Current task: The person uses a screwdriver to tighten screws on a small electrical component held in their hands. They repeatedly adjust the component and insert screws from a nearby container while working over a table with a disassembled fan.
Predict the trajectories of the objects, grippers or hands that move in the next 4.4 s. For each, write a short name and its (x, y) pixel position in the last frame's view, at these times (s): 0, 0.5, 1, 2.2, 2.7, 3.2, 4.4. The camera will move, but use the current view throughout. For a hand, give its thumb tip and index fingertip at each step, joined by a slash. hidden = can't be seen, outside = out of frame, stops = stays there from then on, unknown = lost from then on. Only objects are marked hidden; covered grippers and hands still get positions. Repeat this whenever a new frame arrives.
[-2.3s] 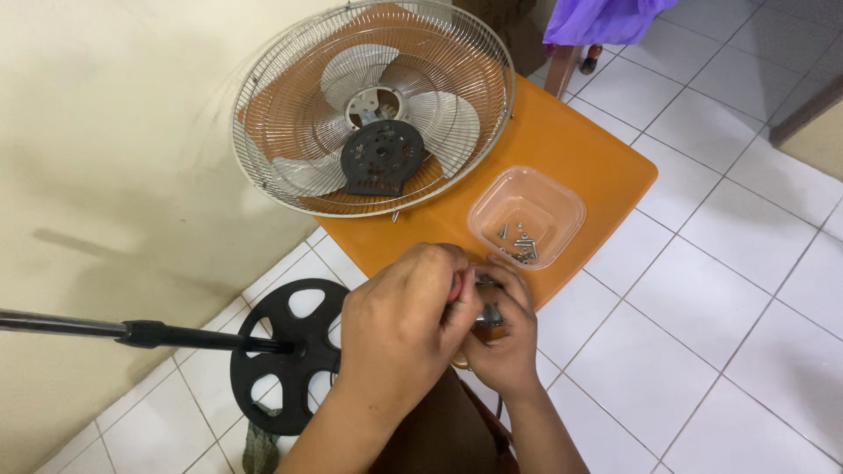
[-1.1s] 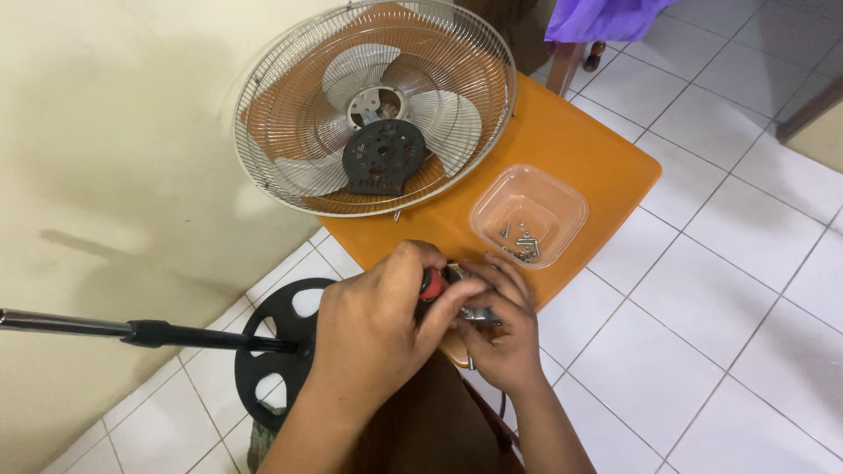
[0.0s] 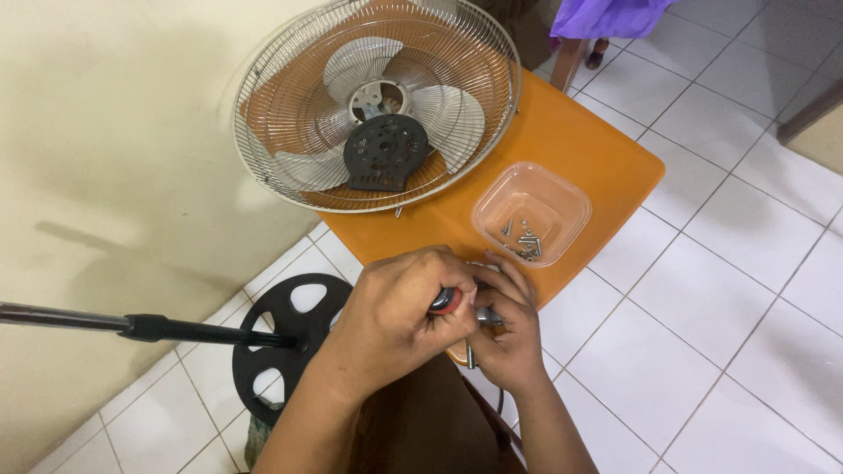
red and black screwdriver: (448, 300) (452, 283) (441, 304) (444, 300) (449, 305) (451, 297) (431, 307)
left hand: (477, 308)/(458, 284) (480, 294)/(455, 262) (460, 279)/(432, 278) (463, 287)/(437, 294) (470, 304)/(445, 299) (468, 295)/(441, 291) (460, 307)/(430, 305)

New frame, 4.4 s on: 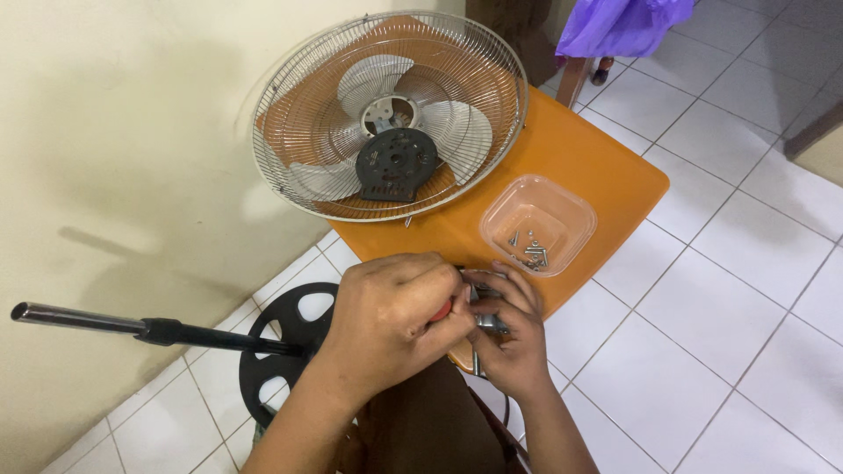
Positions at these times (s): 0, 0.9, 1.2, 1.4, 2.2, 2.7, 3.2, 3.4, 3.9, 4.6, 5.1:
red and black screwdriver: (441, 311) (464, 308) (476, 290) (472, 280) (460, 288) (452, 284) (453, 287) (451, 291) (411, 278) (366, 298) (380, 315)
metal fan motor with black gearbox: (482, 312) (492, 319) (498, 318) (489, 316) (484, 318) (480, 313) (481, 314) (481, 316) (470, 306) (459, 301) (491, 288)
left hand: (469, 312)/(441, 309) (484, 308)/(456, 302) (496, 301)/(475, 275) (499, 291)/(468, 243) (484, 319)/(458, 246) (474, 313)/(444, 235) (477, 311)/(450, 244) (476, 312)/(448, 249) (460, 305)/(393, 233) (359, 296)/(351, 273) (374, 305)/(380, 304)
right hand: (455, 323)/(464, 309) (466, 316)/(471, 302) (458, 317)/(471, 290) (461, 323)/(468, 287) (458, 319)/(472, 302) (459, 323)/(472, 300) (458, 323)/(471, 300) (459, 322)/(470, 302) (456, 327)/(467, 312) (453, 330)/(471, 311) (477, 310)/(510, 269)

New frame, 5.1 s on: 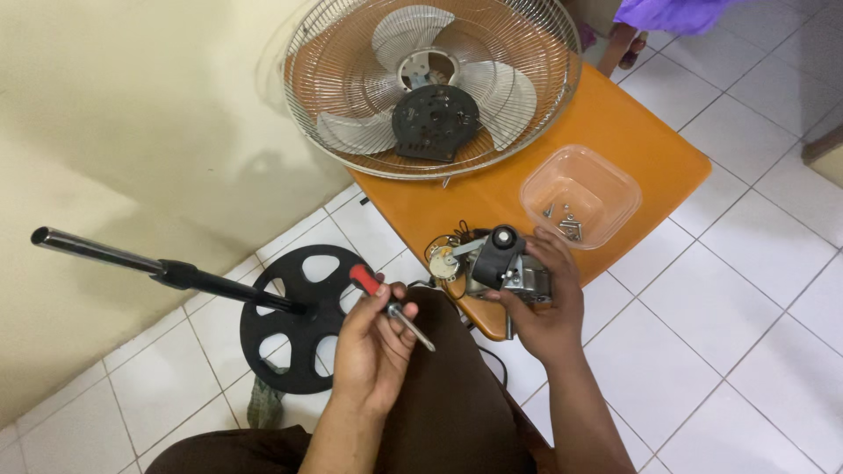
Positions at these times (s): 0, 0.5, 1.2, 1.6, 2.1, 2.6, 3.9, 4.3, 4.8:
red and black screwdriver: (385, 300) (443, 292) (519, 208) (520, 224) (490, 226) (462, 237) (456, 253) (461, 253) (474, 249)
metal fan motor with black gearbox: (504, 269) (528, 258) (539, 260) (534, 263) (513, 262) (488, 265) (496, 260) (503, 259) (511, 256)
left hand: (378, 289)/(384, 287) (448, 286)/(450, 281) (548, 268)/(507, 208) (525, 270)/(503, 235) (506, 269)/(483, 238) (487, 283)/(456, 252) (485, 298)/(449, 255) (491, 301)/(456, 254) (500, 295)/(466, 253)
right hand: (489, 292)/(525, 249) (519, 278)/(544, 246) (524, 282)/(541, 255) (524, 281)/(542, 255) (519, 285)/(531, 247) (555, 260)/(564, 232) (550, 193)/(539, 191) (543, 197)/(555, 204) (550, 198)/(553, 201)

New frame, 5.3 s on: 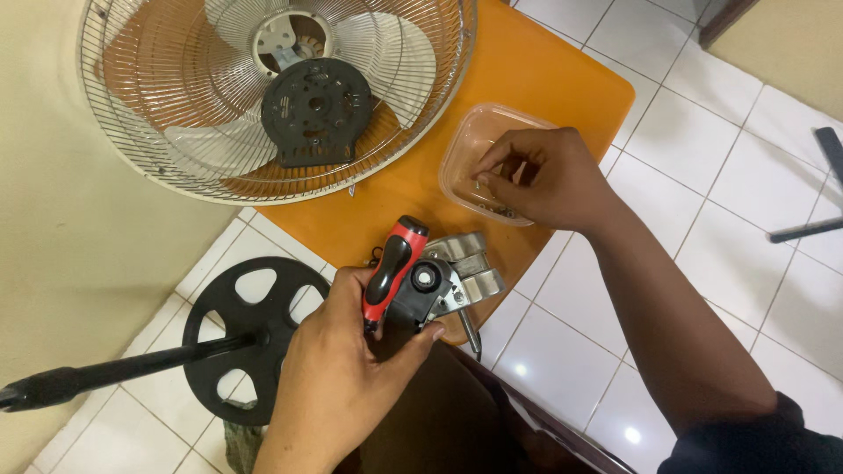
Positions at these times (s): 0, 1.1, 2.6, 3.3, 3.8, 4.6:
metal fan motor with black gearbox: (440, 278) (437, 291) (424, 304) stops
small silver screw: (477, 176) (535, 255) (432, 316) (425, 318) stops
left hand: (433, 331)/(384, 274) (434, 334)/(380, 299) (427, 359)/(377, 295) stops
right hand: (489, 184)/(487, 177) (555, 258)/(536, 238) (442, 320)/(439, 308) (439, 326)/(436, 318) (440, 328)/(435, 319) (437, 330)/(434, 311)

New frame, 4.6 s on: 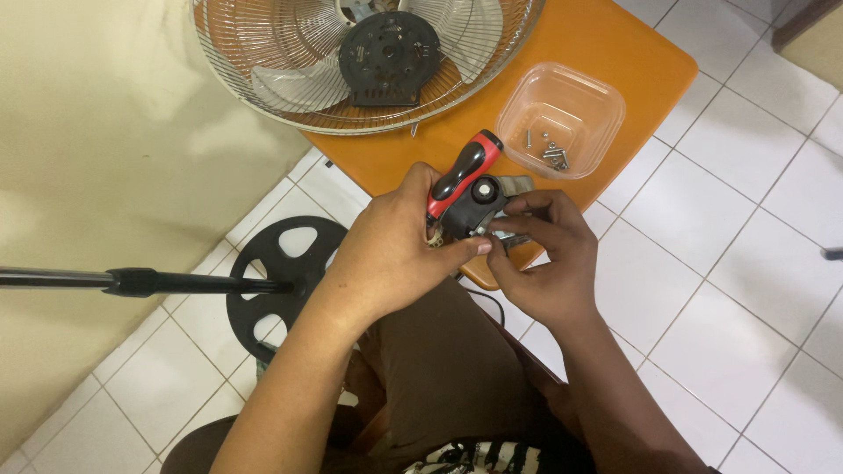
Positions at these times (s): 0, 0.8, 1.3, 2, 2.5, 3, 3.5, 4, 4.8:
red and black screwdriver: (461, 178) (457, 180) (398, 196) (421, 205) (432, 263) (439, 266) (484, 231) (457, 235) (461, 222)
left hand: (489, 251)/(447, 193) (495, 255)/(449, 210) (381, 217)/(435, 194) (466, 236)/(446, 187) (483, 261)/(434, 223) (490, 258)/(445, 226) (511, 241)/(492, 205) (503, 237)/(419, 204) (470, 229)/(425, 178)

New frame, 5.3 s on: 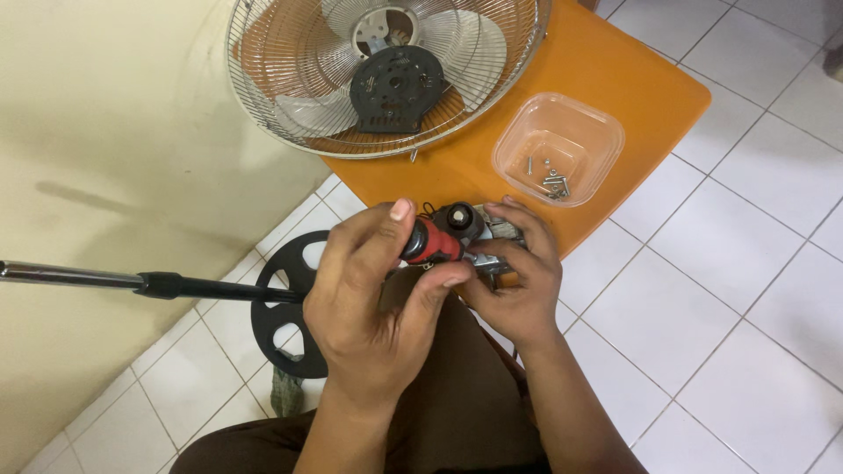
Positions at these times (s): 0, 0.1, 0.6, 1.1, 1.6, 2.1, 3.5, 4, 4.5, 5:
left hand: (467, 263)/(404, 205) (464, 254)/(403, 205) (439, 243)/(406, 203) (451, 257)/(418, 218) (434, 251)/(414, 217) (427, 255)/(409, 208) (448, 258)/(418, 224) (425, 256)/(415, 217) (449, 255)/(426, 230) (458, 257)/(423, 204)

